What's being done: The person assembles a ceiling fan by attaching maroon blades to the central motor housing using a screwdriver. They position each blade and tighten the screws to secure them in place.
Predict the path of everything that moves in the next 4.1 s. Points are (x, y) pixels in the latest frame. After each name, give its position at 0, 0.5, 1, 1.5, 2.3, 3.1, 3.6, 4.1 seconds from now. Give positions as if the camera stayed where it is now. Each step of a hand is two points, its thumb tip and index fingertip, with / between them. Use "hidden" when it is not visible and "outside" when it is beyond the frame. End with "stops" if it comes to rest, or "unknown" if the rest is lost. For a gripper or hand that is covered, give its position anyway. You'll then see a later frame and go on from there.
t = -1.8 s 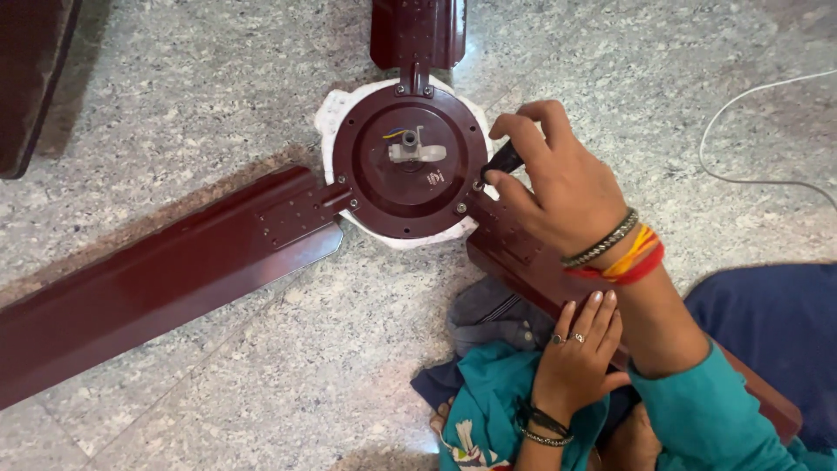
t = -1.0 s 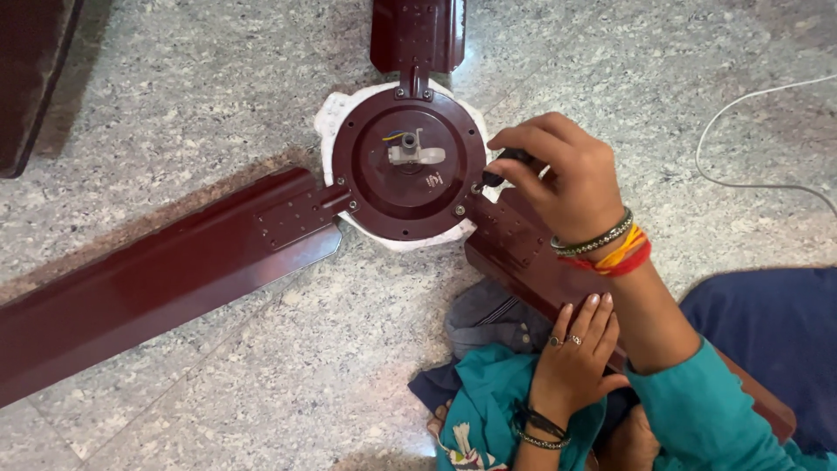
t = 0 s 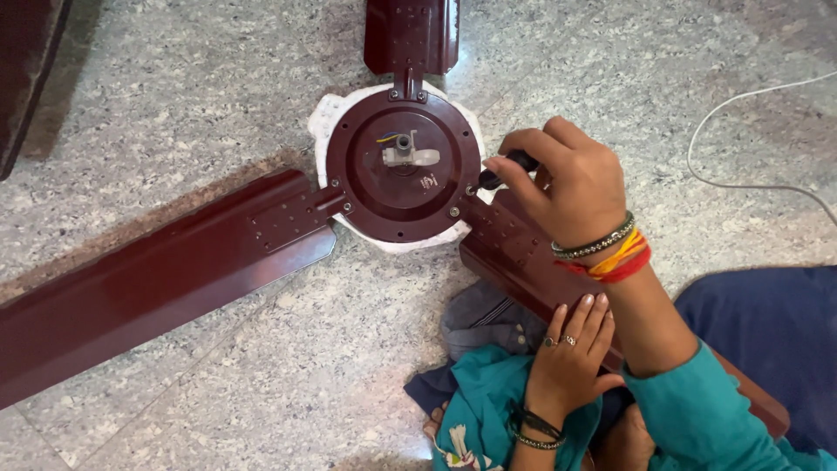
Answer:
black-handled screwdriver: (504, 169) (506, 176) (510, 172) (508, 181) (508, 186) (510, 185) (505, 192) (497, 202)
right hand: (496, 167)/(507, 145) (495, 167)/(504, 151) (496, 174)/(533, 151) (510, 193)/(503, 161) (522, 197)/(502, 173) (496, 170)/(515, 158) (493, 206)/(499, 180) (482, 215)/(484, 194)

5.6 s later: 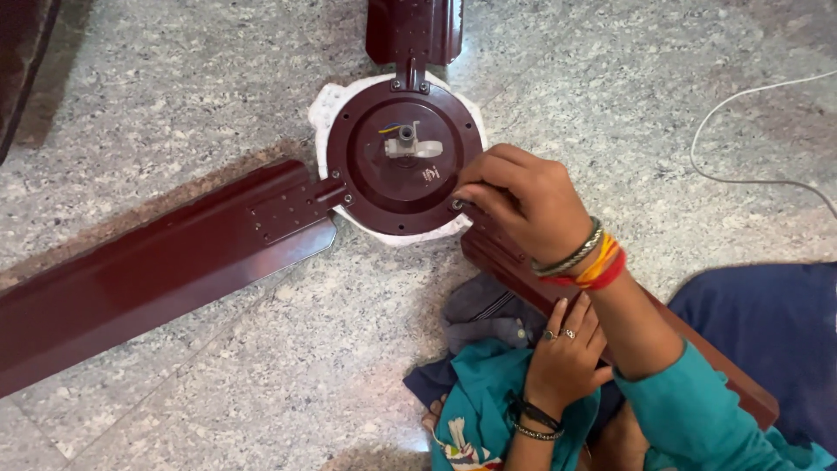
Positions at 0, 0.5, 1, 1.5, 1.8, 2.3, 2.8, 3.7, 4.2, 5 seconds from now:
right hand: (459, 191)/(459, 179) (455, 206)/(473, 175) (476, 202)/(461, 174) (459, 196)/(469, 167) (478, 198)/(462, 173) (475, 203)/(471, 175) (488, 212)/(467, 175) (490, 208)/(480, 183) (478, 202)/(481, 163) (479, 219)/(481, 192)

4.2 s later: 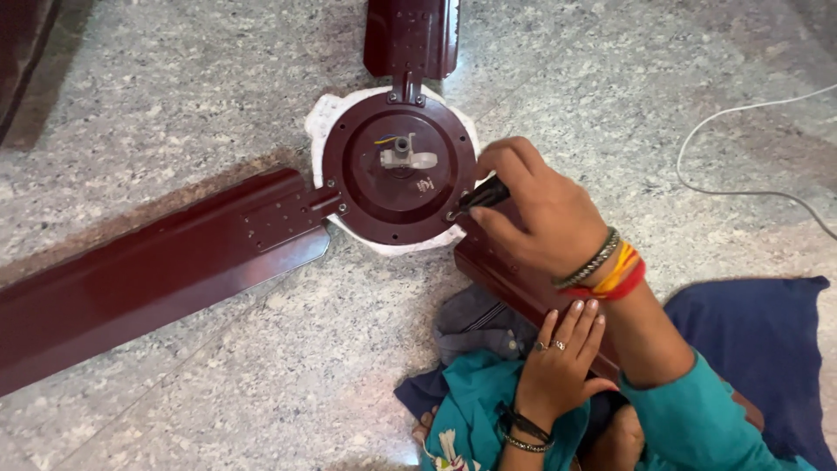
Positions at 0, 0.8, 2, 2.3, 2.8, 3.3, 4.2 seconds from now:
right hand: (479, 213)/(483, 175) (480, 230)/(483, 204) (487, 221)/(483, 178) (482, 189)/(501, 188) (496, 200)/(505, 179) (506, 221)/(494, 196) (483, 222)/(469, 195)

